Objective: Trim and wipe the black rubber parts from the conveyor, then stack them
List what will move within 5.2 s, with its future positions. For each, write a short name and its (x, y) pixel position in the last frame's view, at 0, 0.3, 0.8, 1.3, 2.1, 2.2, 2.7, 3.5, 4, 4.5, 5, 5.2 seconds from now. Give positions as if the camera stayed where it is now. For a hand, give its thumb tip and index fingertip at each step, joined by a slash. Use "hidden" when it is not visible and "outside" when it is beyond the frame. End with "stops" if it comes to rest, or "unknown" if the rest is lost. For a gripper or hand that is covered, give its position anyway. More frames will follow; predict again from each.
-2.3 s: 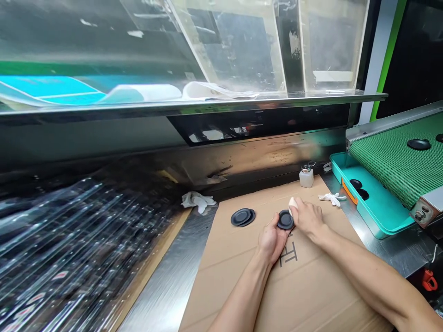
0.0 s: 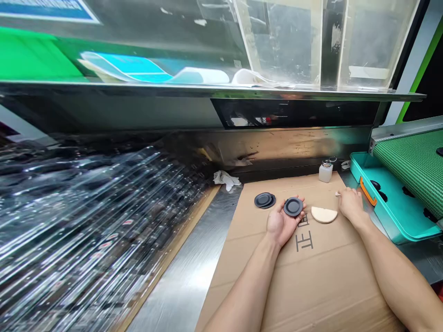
black round rubber part: (293, 207) (300, 207) (298, 207) (297, 209) (299, 206) (299, 206) (305, 215) (293, 203) (268, 202) (260, 202) (266, 198) (260, 192)
small white cloth: (338, 194) (306, 203) (296, 213) (320, 195) (323, 195) (314, 196) (322, 195) (331, 194) stops
left hand: (286, 200)/(296, 196) (294, 201)/(304, 195) (294, 203)/(304, 199) (291, 201)/(303, 198) (309, 211)/(289, 186) (309, 211)/(290, 186) (310, 214)/(300, 190) (297, 202)/(289, 190) (269, 192)/(265, 195) (265, 190)/(261, 198) (277, 205)/(269, 195) (281, 196)/(269, 191)
right hand: (338, 195)/(336, 194) (306, 205)/(303, 204) (301, 213)/(299, 215) (320, 199)/(319, 200) (322, 197)/(320, 198) (315, 200)/(313, 199) (309, 209)/(306, 211) (332, 196)/(330, 196) stops

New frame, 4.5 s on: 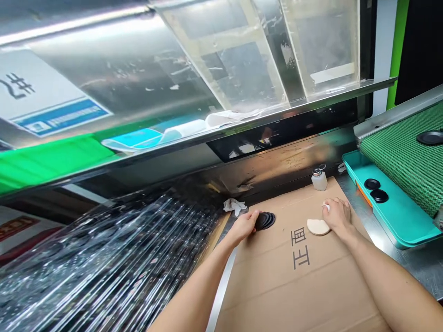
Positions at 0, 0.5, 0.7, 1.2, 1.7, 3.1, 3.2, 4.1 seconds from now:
black round rubber part: (262, 220) (264, 217) (255, 213) (291, 226) (287, 230) (294, 237) (294, 237) (300, 239)
small white cloth: (326, 207) (328, 206) (327, 204) (308, 214) (307, 212) (307, 224) (308, 224) (308, 228)
left hand: (264, 209)/(264, 216) (274, 222)/(269, 212) (274, 214)/(265, 210) (293, 220)/(296, 213) (279, 218)/(292, 223) unknown
right hand: (327, 206)/(326, 206) (327, 206)/(326, 205) (327, 203)/(325, 203) (305, 215)/(306, 218) (305, 215)/(307, 216) (303, 225)/(306, 228) (305, 226)/(307, 231) (307, 228)/(310, 235)

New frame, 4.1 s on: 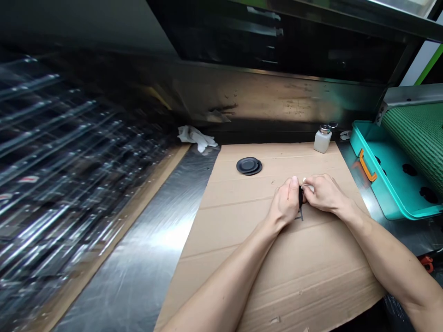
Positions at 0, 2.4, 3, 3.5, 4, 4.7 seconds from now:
black round rubber part: (300, 196) hidden (253, 164) (249, 165) (245, 166) (245, 166)
black round rubber part: hidden outside outside outside (375, 146) (288, 173)
cream half-round sponge: (313, 189) (313, 189) (313, 189) (313, 189) (313, 189) (308, 172)
small white cloth: (308, 187) (335, 169) hidden hidden hidden (348, 175)
right hand: (307, 187)/(307, 195) (331, 169)/(328, 171) (329, 170)/(327, 170) (325, 171)/(323, 171) (330, 170)/(327, 170) (305, 174)/(308, 161)

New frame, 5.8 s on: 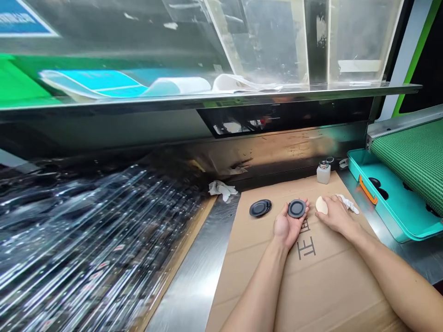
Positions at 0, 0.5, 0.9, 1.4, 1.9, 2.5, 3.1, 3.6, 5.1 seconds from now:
black round rubber part: (297, 208) (299, 209) (304, 210) (301, 210) (303, 208) (296, 210) (316, 218) (312, 217) (312, 219)
cream half-round sponge: (321, 206) (308, 213) (311, 208) (320, 195) (319, 197) (316, 202) (332, 231) stops
small white cloth: (348, 203) (348, 203) (348, 203) (348, 203) (348, 203) (348, 203) (334, 196) (323, 158) (317, 211)
left hand: (288, 203)/(299, 197) (293, 201)/(302, 197) (298, 202)/(306, 201) (295, 204)/(304, 200) (295, 201)/(306, 197) (285, 203)/(307, 203) (305, 201)/(322, 211) (303, 198)/(319, 209) (302, 199)/(320, 219)
right hand: (319, 212)/(322, 202) (308, 220)/(303, 210) (310, 220)/(306, 211) (317, 201)/(318, 191) (318, 199)/(318, 195) (316, 200)/(317, 193) (334, 194)/(336, 194) (329, 157)/(327, 158) (316, 209)/(318, 213)

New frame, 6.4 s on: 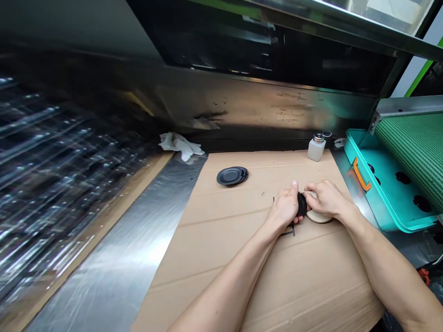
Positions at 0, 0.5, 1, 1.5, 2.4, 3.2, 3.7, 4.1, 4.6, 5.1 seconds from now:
black round rubber part: (301, 205) (301, 206) (288, 194) (293, 195) (302, 207) (294, 199) (286, 197) (287, 194) (291, 197) (289, 192)
small white cloth: (310, 194) (309, 194) (317, 185) (304, 193) (309, 198) (301, 194) (300, 206) (300, 205) (306, 193) (313, 211)
left hand: (298, 181)/(307, 204) (300, 181)/(307, 204) (281, 180)/(299, 187) (286, 178)/(302, 189) (302, 181)/(306, 208) (285, 175)/(304, 192) (271, 172)/(293, 199) (267, 172)/(286, 199) (275, 173)/(294, 196) (271, 175)/(296, 190)
right hand: (306, 196)/(307, 201) (307, 196)/(307, 202) (312, 181)/(312, 188) (302, 189)/(300, 193) (307, 195)/(306, 198) (296, 188)/(296, 189) (290, 197)/(282, 199) (289, 201)/(282, 205) (298, 196)/(293, 199) (290, 202)/(282, 205)

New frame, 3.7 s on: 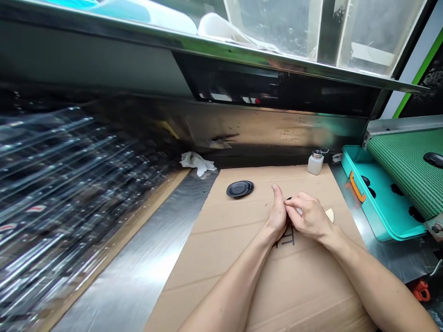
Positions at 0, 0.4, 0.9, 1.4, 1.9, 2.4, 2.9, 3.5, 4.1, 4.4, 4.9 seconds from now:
black round rubber part: (288, 207) (288, 204) (292, 207) (290, 202) (287, 202) (278, 195) (287, 199) (292, 202) (288, 204) (296, 199) (282, 199)
cream half-round sponge: (330, 216) (330, 216) (330, 216) (330, 216) (330, 216) (310, 201) (297, 191) (307, 203) (300, 207) (292, 206) (308, 200)
small white cloth: (298, 210) (301, 210) (306, 201) (310, 213) (323, 199) (331, 202) (340, 205) stops
left hand: (275, 185)/(293, 209) (272, 185)/(288, 210) (279, 186)/(295, 207) (275, 187)/(297, 201) (274, 184)/(294, 193) (270, 185)/(282, 181) (283, 191)/(295, 186) (288, 191)/(297, 190) (286, 193)/(296, 191) (285, 194)/(298, 189) (272, 192)/(285, 185)
right hand: (291, 207)/(284, 209) (290, 210)/(284, 214) (298, 207)/(294, 210) (291, 211)/(284, 214) (311, 197)/(307, 200) (310, 206)/(307, 198) (289, 204)/(289, 193) (299, 203)/(296, 197) (300, 198)/(299, 193) (293, 198)/(295, 192) (308, 196)/(309, 194)

